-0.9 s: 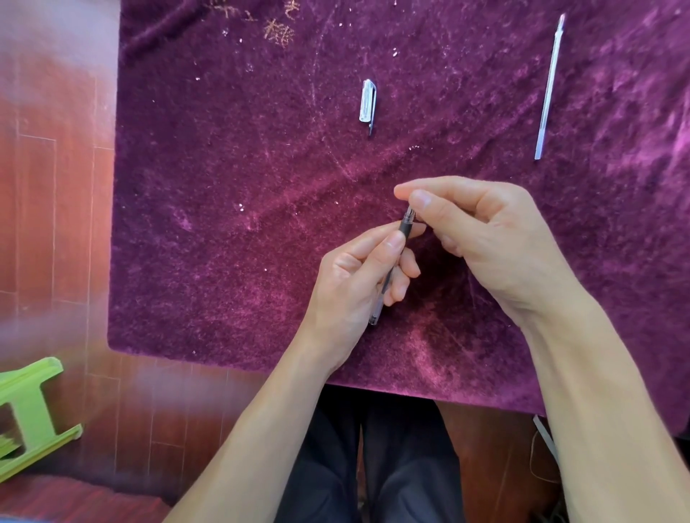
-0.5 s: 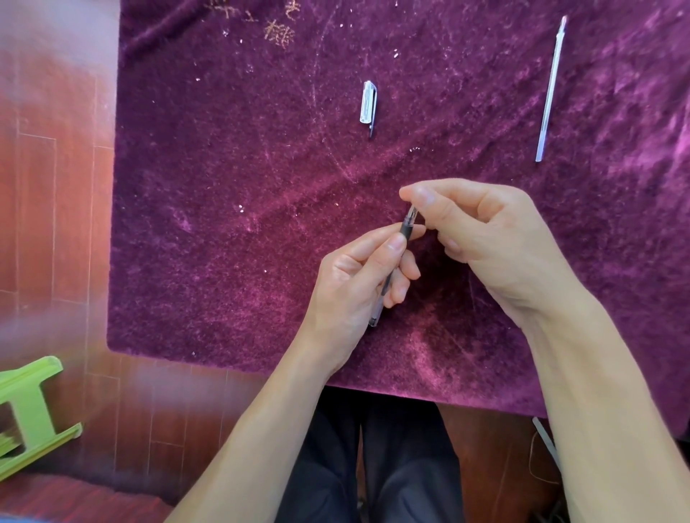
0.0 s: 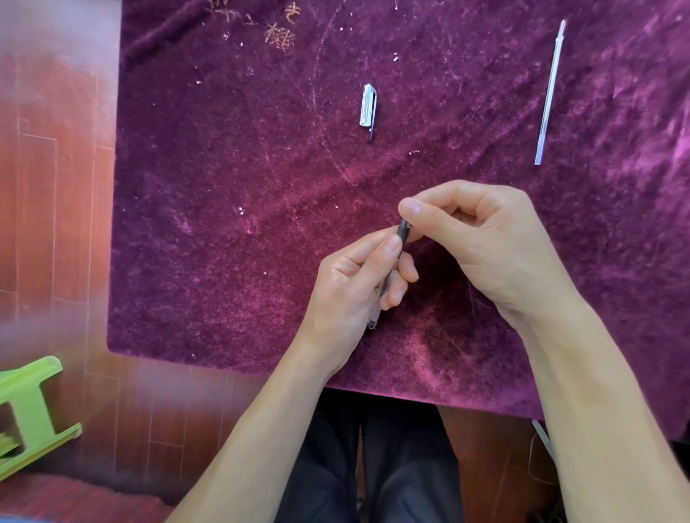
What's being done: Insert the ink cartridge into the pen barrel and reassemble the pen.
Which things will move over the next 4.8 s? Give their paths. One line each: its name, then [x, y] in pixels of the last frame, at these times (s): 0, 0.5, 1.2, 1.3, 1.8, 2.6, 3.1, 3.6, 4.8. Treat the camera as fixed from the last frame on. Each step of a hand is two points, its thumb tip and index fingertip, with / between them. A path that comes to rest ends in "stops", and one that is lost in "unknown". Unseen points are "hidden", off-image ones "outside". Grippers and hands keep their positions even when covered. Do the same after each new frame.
clear pen cap with black clip: [369, 109] [369, 109] [369, 109] [369, 109] [369, 109] [363, 106] [442, 141] [452, 173] [421, 198]
left hand: [391, 241]/[417, 229] [392, 242]/[418, 228] [383, 243]/[414, 237] [384, 242]/[416, 239] [388, 239]/[413, 228] [374, 251]/[383, 232] [394, 244]/[408, 226] [399, 247]/[414, 228] [393, 248]/[403, 242]
right hand: [411, 206]/[407, 216] [411, 208]/[404, 214] [415, 211]/[397, 207] [410, 214]/[394, 211] [415, 187]/[396, 196] [361, 112]/[363, 81] [450, 130]/[452, 113] [462, 167]/[466, 151] [430, 194]/[431, 183]

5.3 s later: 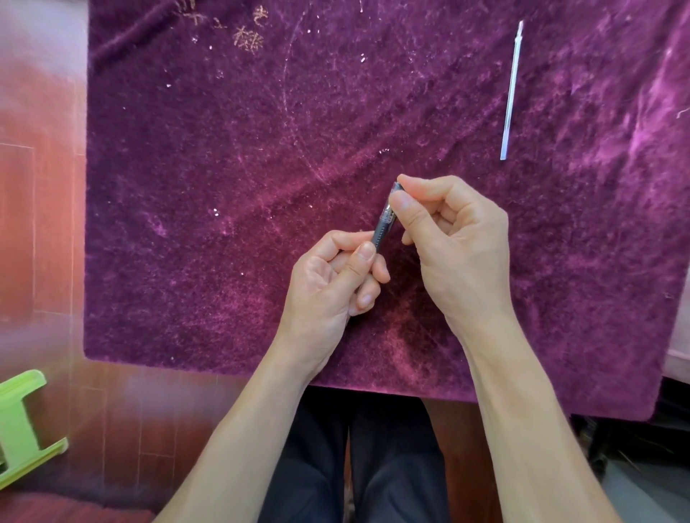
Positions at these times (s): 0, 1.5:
pen barrel with black grip and metal tip: [370, 262] [352, 104]
clear pen cap with black clip: [392, 203] [357, 36]
left hand: [367, 248]/[377, 243] [362, 82]/[345, 77]
right hand: [399, 199]/[400, 189] [420, 264]/[410, 294]

